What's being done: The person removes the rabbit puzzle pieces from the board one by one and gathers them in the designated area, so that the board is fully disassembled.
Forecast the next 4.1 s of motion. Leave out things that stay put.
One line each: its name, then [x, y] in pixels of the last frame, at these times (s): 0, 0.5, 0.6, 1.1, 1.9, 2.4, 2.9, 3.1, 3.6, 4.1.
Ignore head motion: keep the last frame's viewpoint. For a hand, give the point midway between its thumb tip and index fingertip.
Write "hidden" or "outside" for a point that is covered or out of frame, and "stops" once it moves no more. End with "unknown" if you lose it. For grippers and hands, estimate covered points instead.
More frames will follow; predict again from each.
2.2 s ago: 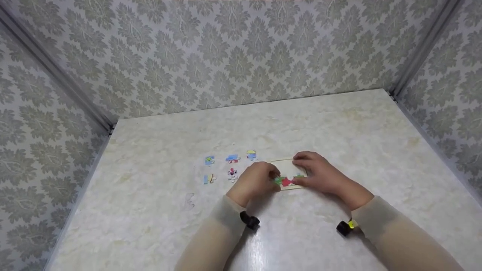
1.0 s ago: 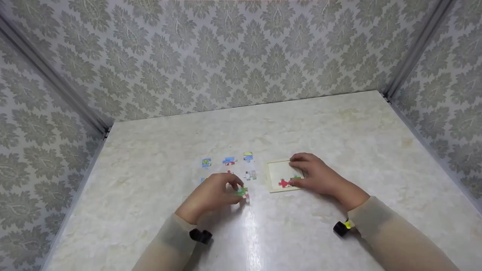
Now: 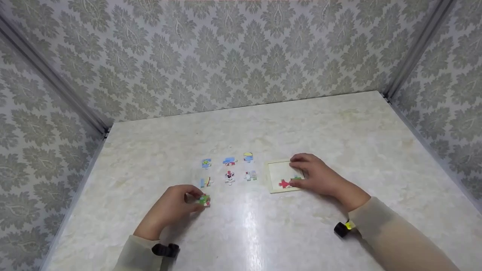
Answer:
left hand: [200, 201] [199, 202] [199, 202] [202, 203] [250, 186] [274, 176] [280, 181] stops

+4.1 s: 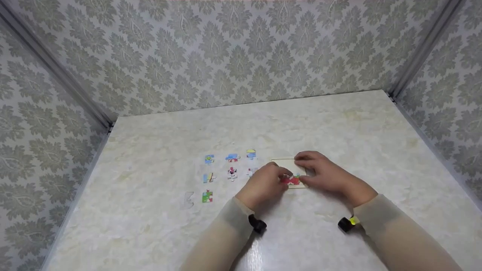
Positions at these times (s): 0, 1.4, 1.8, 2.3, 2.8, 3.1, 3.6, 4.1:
red puzzle piece: [288, 181] [272, 182] [262, 188] [242, 193] [233, 196] stops
left hand: [285, 180] [264, 181] [255, 188] [234, 193] [226, 197] [226, 196] [252, 188] [282, 184]

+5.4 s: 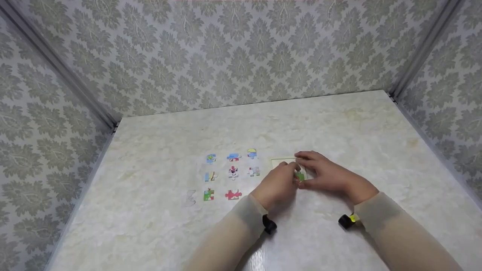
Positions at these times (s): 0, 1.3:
green and red puzzle piece: [300, 177] [257, 190]
left hand: [294, 175] [252, 186]

